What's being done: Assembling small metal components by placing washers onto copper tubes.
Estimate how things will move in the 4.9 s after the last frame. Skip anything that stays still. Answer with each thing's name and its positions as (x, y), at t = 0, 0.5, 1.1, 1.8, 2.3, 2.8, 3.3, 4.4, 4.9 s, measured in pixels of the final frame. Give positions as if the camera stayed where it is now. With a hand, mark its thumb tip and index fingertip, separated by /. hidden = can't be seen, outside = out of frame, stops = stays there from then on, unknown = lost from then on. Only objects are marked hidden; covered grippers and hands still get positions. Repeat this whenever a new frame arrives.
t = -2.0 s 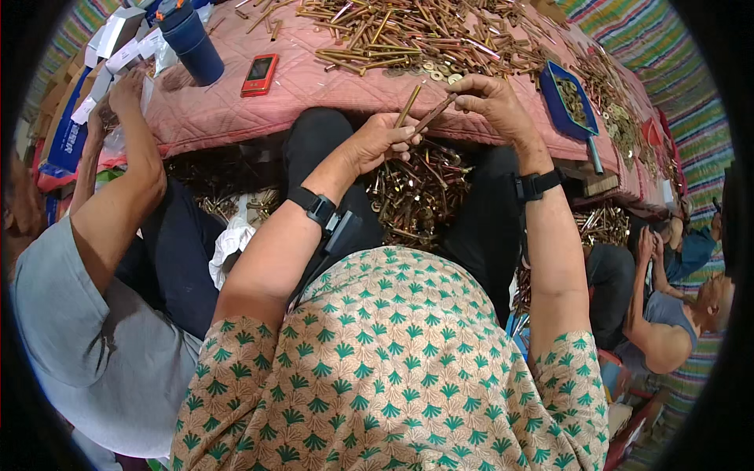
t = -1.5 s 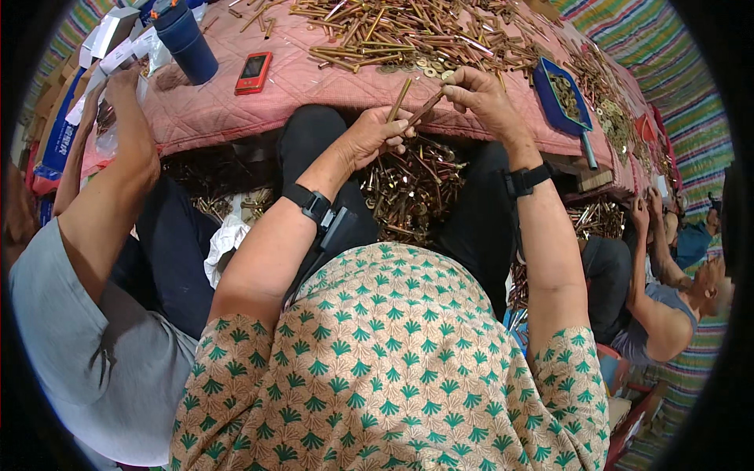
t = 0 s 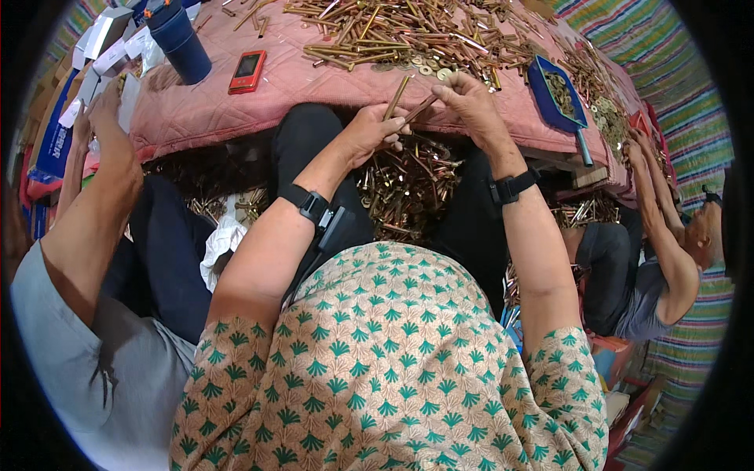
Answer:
brass-colored bolt: (396, 98) (398, 102) (403, 102) (403, 103) (417, 98) (413, 100) (416, 104) (404, 93) (411, 92)
small metal washer: hidden hidden hidden (442, 76) (428, 78) (418, 92) (421, 98) hidden hidden
short copper tube: hidden hidden hidden hidden (448, 84) (448, 80) (442, 82) (408, 84) (413, 88)
left hand: (407, 120)/(411, 120) (407, 124)/(411, 125) (403, 120)/(409, 129) (407, 121)/(412, 117) (412, 119)/(416, 122) (408, 117)/(415, 117) (408, 121)/(413, 121) (400, 110)/(404, 105) (403, 111)/(405, 105)
right hand: (438, 88)/(436, 84) (443, 96)/(443, 94) (495, 81)/(503, 77) (444, 77)/(446, 68) (431, 82)/(435, 81) (438, 72)/(437, 69) (462, 64)/(455, 67) (448, 81)/(446, 83) (462, 82)/(468, 76)

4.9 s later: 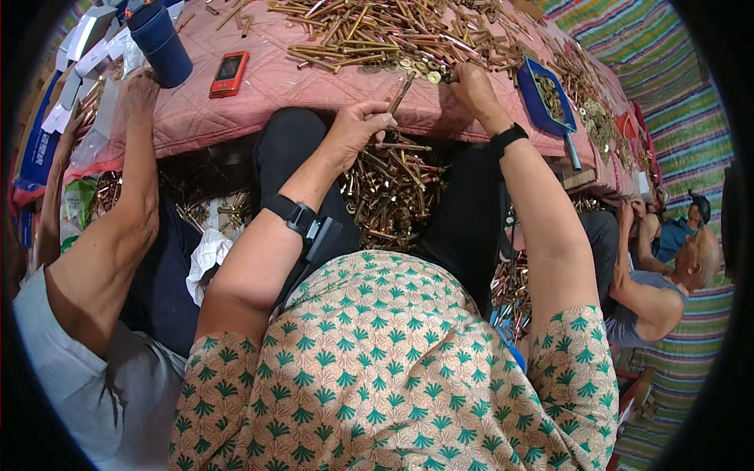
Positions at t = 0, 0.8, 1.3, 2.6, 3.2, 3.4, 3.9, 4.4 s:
brass-colored bolt: (399, 95) (404, 99) (412, 104) (409, 109) (405, 119) (406, 116) (421, 138) (424, 132)
short copper tube: (402, 91) (406, 95) (414, 102) (412, 107) hidden hidden hidden hidden
left hand: (391, 116)/(393, 109) (393, 119)/(397, 114) (399, 126)/(404, 121) (398, 129)/(402, 123) (400, 138)/(401, 129) (396, 143)/(398, 134) (410, 153)/(410, 147) (403, 155)/(405, 150)
right hand: (451, 84)/(457, 77) (455, 76)/(452, 71) (446, 86)/(438, 78) (436, 89)/(433, 82) (439, 91)/(433, 87) (441, 86)/(433, 81) (451, 111)/(453, 107) (440, 102)/(434, 99)

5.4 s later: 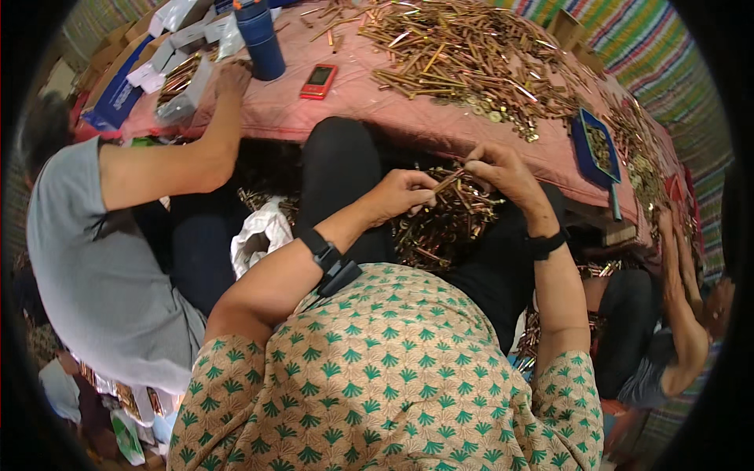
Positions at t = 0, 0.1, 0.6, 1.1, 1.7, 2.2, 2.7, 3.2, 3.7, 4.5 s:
brass-colored bolt: hidden hidden hidden hidden (445, 138) (435, 126) (446, 131) (450, 131) (448, 128) (445, 125)
brass-colored bolt: hidden hidden hidden hidden (439, 138) (427, 121) (434, 127) (437, 126) (435, 124) (430, 124)
small metal washer: hidden hidden hidden hidden hidden hidden (471, 104) (458, 116) (456, 110) (441, 130)
left hand: (434, 196)/(439, 194) (434, 194)/(440, 191) (425, 141)/(431, 138) (427, 135)/(432, 134) (441, 157)/(441, 156) (433, 135)/(438, 141) (440, 146)/(445, 145) (443, 144)/(445, 148) (439, 139)/(443, 145) (436, 142)/(441, 143)
right hand: (468, 165)/(470, 167) (468, 160)/(473, 162) (466, 85)/(457, 75) (468, 85)/(470, 86) (459, 135)/(456, 130) (478, 99)/(479, 95) (481, 103)/(481, 102) (465, 115)/(468, 116) (463, 115)/(463, 109) (513, 100)/(515, 96)

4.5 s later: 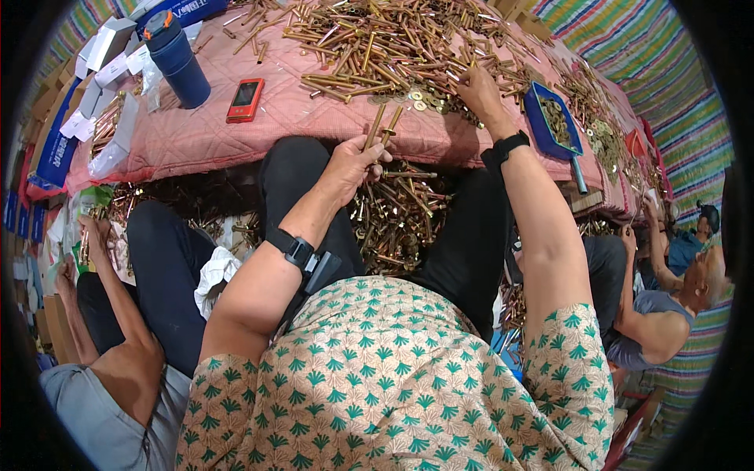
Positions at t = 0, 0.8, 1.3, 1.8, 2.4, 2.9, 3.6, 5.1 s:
brass-colored bolt: (391, 125) (406, 139) (415, 149) (396, 122) (403, 131) (408, 136) (411, 142) (411, 146)
brass-colored bolt: (375, 126) (392, 137) (396, 139) (375, 123) (383, 129) (387, 132) (392, 137) (393, 139)
small metal washer: (388, 131) (400, 142) hidden hidden hidden hidden hidden hidden
short copper tube: (461, 78) (424, 126) (425, 142) (398, 119) (405, 129) (409, 135) (412, 141) (412, 144)
left hand: (384, 146)/(389, 144) (392, 153)/(395, 153) (397, 155)/(403, 155) (379, 142)/(385, 137) (388, 147)/(394, 145) (391, 151)/(398, 147) (392, 154)/(397, 153) (393, 156)/(398, 156)
right hand: (462, 84)/(464, 79) (438, 125)/(431, 114) (414, 149)/(416, 140) (462, 108)/(463, 107) (449, 112)/(446, 107) (433, 124)/(428, 113) (436, 131)/(429, 120) (425, 120)/(435, 129)

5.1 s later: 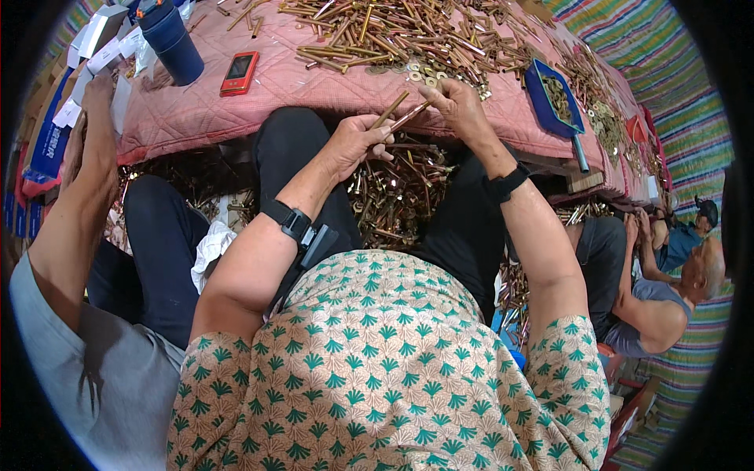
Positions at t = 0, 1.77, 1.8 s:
right hand: (423, 91)/(433, 100) (414, 102)/(420, 98) (411, 104)/(417, 99)

